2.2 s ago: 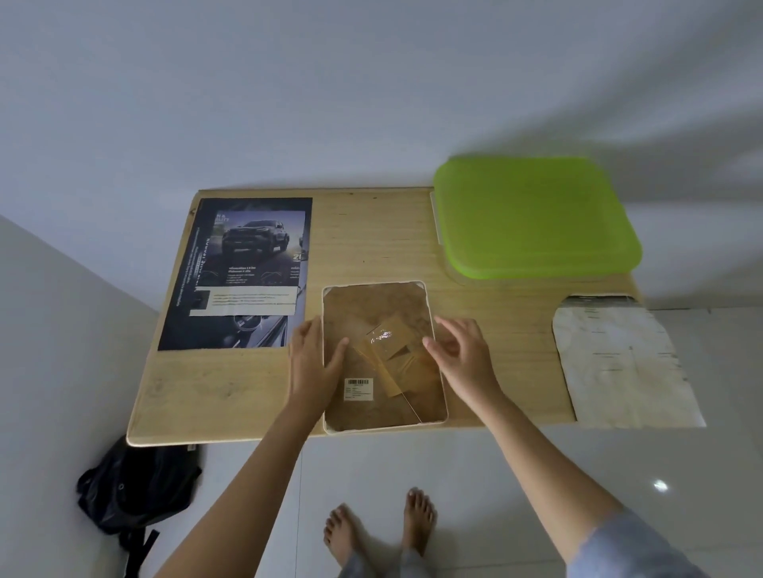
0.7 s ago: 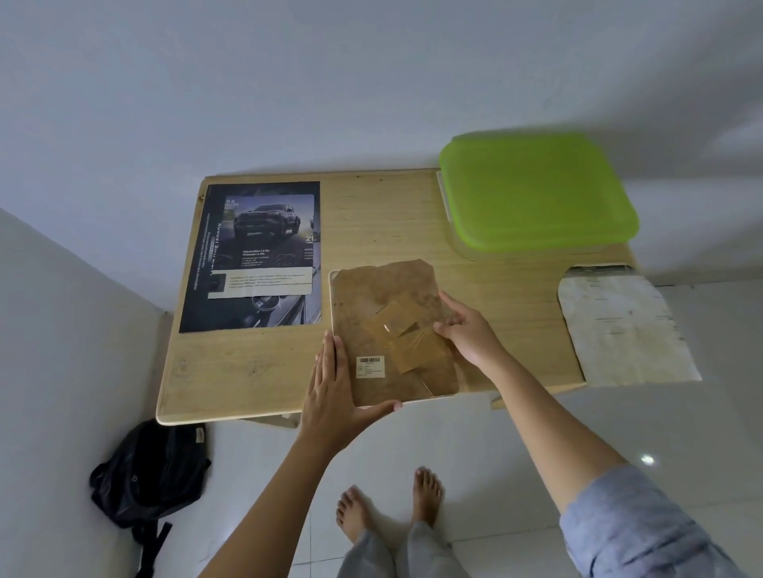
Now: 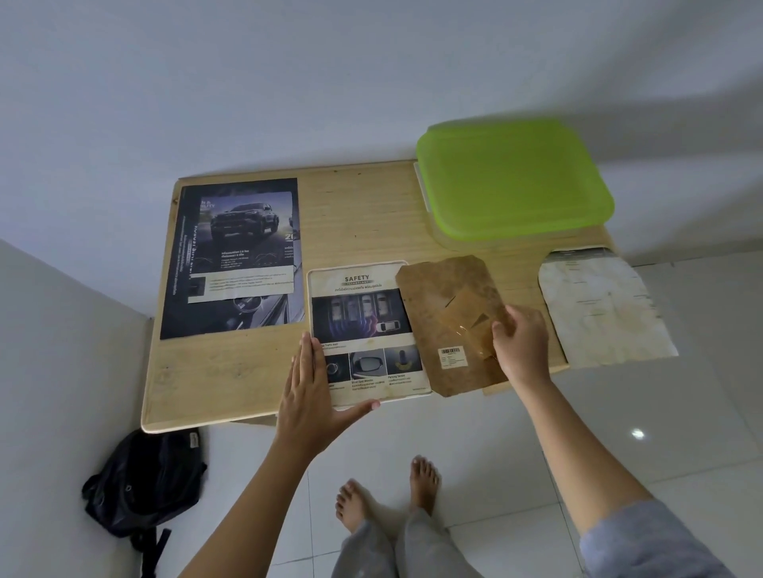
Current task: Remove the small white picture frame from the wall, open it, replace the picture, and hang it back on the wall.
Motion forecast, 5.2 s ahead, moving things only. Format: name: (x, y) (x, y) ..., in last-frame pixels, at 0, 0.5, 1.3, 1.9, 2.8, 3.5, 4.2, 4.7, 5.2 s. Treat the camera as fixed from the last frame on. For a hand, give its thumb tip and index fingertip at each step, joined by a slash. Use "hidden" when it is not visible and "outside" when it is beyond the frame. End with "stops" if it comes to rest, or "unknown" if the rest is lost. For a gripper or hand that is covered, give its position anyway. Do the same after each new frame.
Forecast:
small brown taped backing board: (457, 325) (482, 326) stops
safety brochure page: (366, 333) (366, 333) (366, 333) (329, 339) (357, 316) (568, 318) (559, 323) (599, 302) (599, 302)
left hand: (378, 402)/(313, 335) (373, 402)/(308, 338) (349, 404)/(302, 346) (347, 403)/(299, 345) (344, 364)/(303, 328) (574, 335)/(545, 294) (577, 311)/(555, 278) (333, 233)/(305, 206) (205, 286)/(178, 256)
right hand: (497, 322)/(502, 305) (446, 340)/(454, 316) (361, 334)/(389, 298) (351, 334)/(388, 294) (398, 316)/(400, 268) (639, 311)/(639, 278) (649, 288)/(645, 269) (446, 219)/(449, 196) (266, 256)/(276, 230)

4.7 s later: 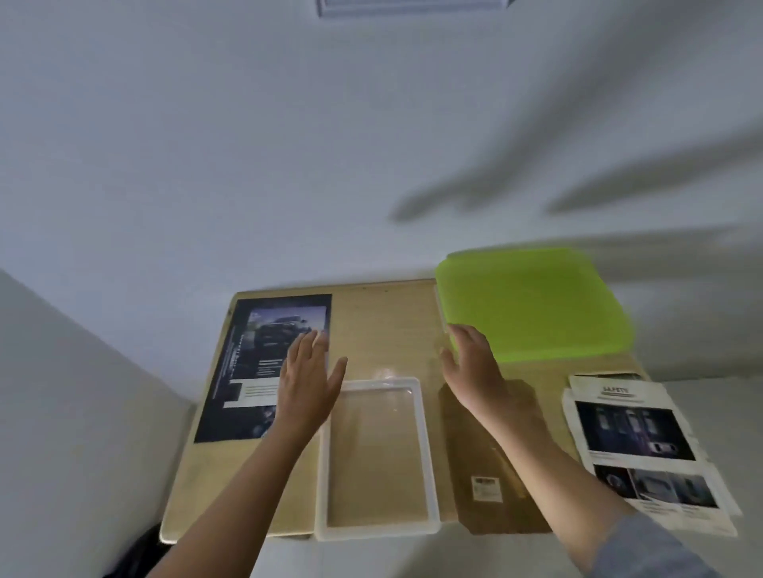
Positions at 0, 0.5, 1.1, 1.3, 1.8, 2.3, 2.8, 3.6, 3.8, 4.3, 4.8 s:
dark pickup truck picture: (280, 352) (280, 352) (280, 352) (267, 352) (262, 352) (266, 349) (250, 304) (341, 388) (358, 435) (369, 466) (361, 457)
left hand: (343, 359)/(322, 332) (231, 398)/(213, 368) (233, 394)/(227, 376) (235, 395)/(228, 377) (237, 400)/(228, 378) (237, 390)/(226, 367) (256, 290)/(237, 256) (283, 363)/(270, 327) (299, 402)/(294, 373) (333, 442)/(317, 411) (328, 431)/(318, 403)
right hand: (448, 349)/(452, 326) (286, 372)/(299, 347) (273, 368)/(299, 345) (270, 365)/(301, 345) (262, 363)/(288, 346) (286, 356)/(285, 346) (278, 337)/(271, 302) (390, 397)/(397, 365) (404, 442)/(407, 407) (407, 470)/(418, 435) (389, 457)/(407, 425)

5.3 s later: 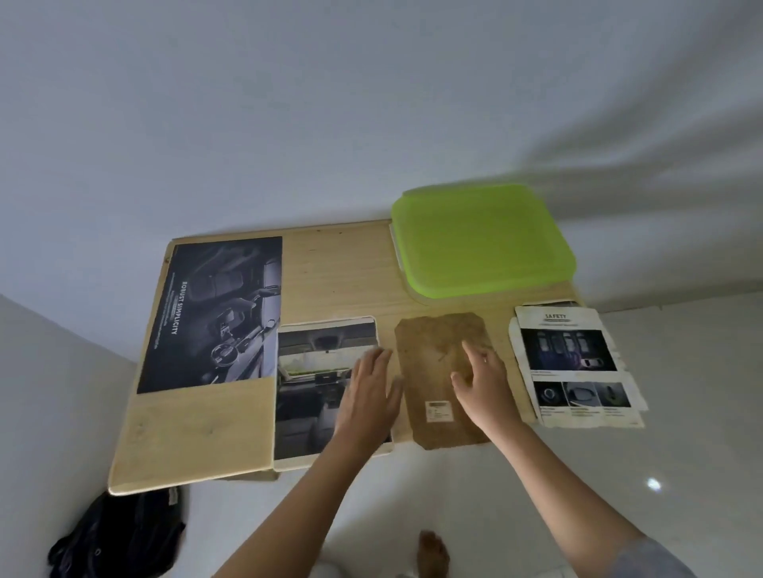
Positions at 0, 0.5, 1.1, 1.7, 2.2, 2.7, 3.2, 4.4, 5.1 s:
small brown taped backing board: (448, 379) (450, 376) (466, 369) (345, 396) (336, 395) (332, 386) (336, 386) (335, 384) (332, 381)
left hand: (401, 372)/(391, 345) (455, 400)/(427, 369) (468, 397)/(434, 360) (332, 414)/(292, 374) (330, 413)/(285, 372) (326, 400)/(284, 364) (327, 401)/(287, 365) (314, 423)/(278, 374) (313, 420)/(280, 377)
right hand: (455, 368)/(465, 337) (485, 381)/(496, 348) (509, 362)/(509, 337) (388, 388)/(393, 366) (375, 383)/(385, 358) (370, 378)/(378, 349) (367, 367)/(377, 348) (357, 421)/(379, 358) (371, 420)/(385, 373)

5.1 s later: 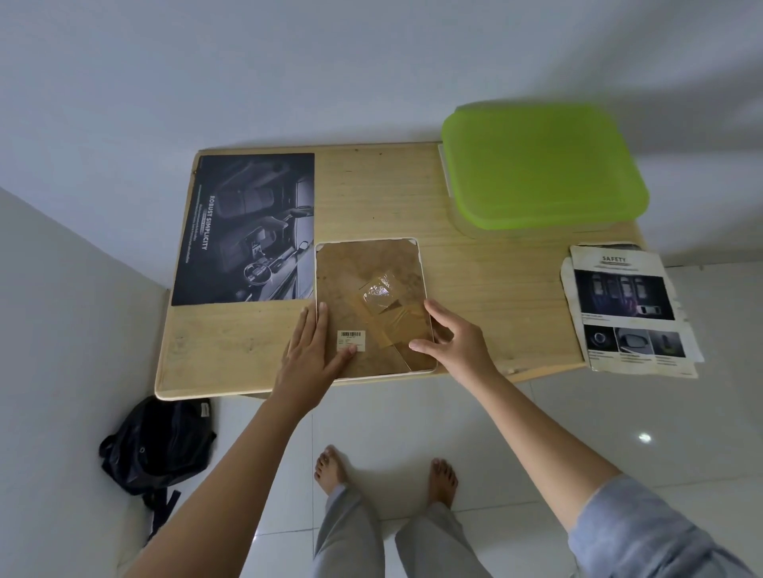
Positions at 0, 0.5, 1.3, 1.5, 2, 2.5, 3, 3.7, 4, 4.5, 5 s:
small white picture frame: (372, 307) (372, 307) (375, 309) (375, 309) (386, 290) (381, 156) (336, 117) outside hidden hidden hidden
small brown taped backing board: (372, 307) (372, 307) (375, 309) (375, 309) (385, 290) hidden hidden hidden hidden hidden hidden
dark pickup truck picture: hidden hidden hidden hidden hidden hidden (342, 118) outside hidden hidden hidden
left hand: (355, 343)/(320, 299) (353, 345)/(320, 300) (356, 347)/(323, 302) (356, 346)/(323, 302) (361, 321)/(331, 289) (372, 90)/(317, 52) (264, 19)/outside unknown
right hand: (412, 348)/(427, 304) (410, 345)/(426, 308) (418, 352)/(429, 313) (417, 343)/(422, 326) (425, 305)/(432, 275) (404, 220)/(402, 160) (375, 174)/(374, 131) unknown

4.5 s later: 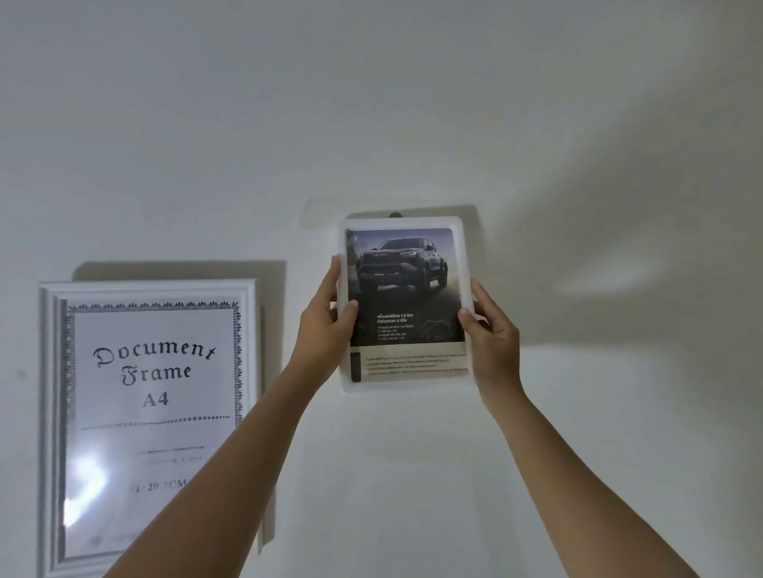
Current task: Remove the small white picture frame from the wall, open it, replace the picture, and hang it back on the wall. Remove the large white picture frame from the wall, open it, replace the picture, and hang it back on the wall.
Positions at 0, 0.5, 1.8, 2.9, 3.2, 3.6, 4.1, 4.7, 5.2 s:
small white picture frame: (405, 304) (410, 312) (404, 315) (399, 331) (399, 331) (399, 331) (399, 331) (399, 331) hidden
dark pickup truck picture: (405, 304) (410, 312) (404, 315) (400, 331) (400, 331) (400, 331) (400, 331) (400, 331) hidden
large white document frame: (151, 423) (151, 423) (151, 423) (171, 406) (152, 413) outside outside hidden hidden
left hand: (353, 296)/(335, 254) (361, 309)/(341, 263) (357, 318)/(339, 280) (69, 458)/(25, 414) (54, 468)/outside outside unknown
right hand: (463, 310)/(471, 282) (463, 319)/(471, 293) (462, 333)/(464, 308) (248, 452)/(262, 401) (232, 457)/(250, 407) outside unknown

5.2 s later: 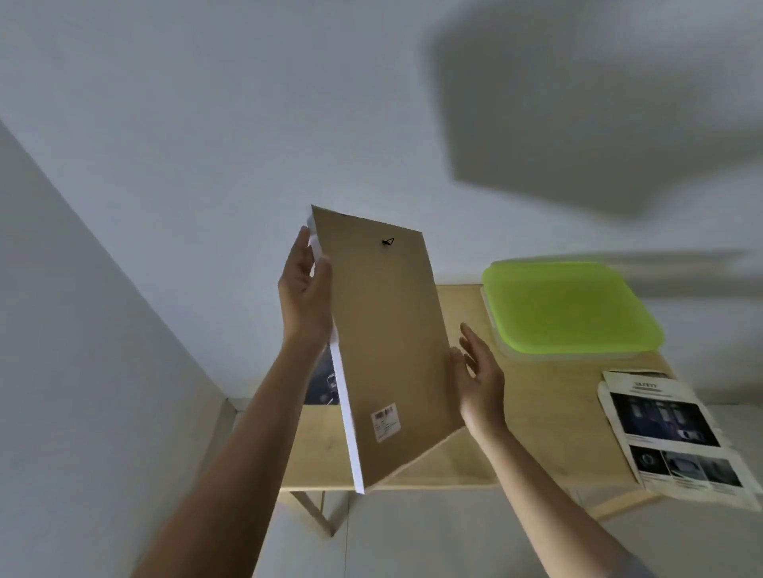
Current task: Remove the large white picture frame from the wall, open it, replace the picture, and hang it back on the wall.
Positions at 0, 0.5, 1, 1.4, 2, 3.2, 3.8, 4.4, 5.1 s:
large white document frame: (384, 346) (420, 414) (433, 421) stops
large brown backing board: (387, 346) (420, 414) (433, 420) (433, 422) (431, 417) (430, 414) (428, 414) (430, 414) (432, 419)
left hand: (322, 260)/(305, 233) (357, 357)/(355, 334) (378, 370)/(370, 356) (373, 364)/(367, 348) (389, 337)/(389, 340) (389, 337)/(390, 340) (388, 336)/(389, 338) (381, 333)/(379, 329) (383, 338)/(379, 339)
right hand: (454, 350)/(460, 324) (477, 411)/(482, 389) (486, 411)/(488, 393) (473, 391)/(471, 372) (418, 351)/(413, 348) (428, 350)/(418, 347) stops

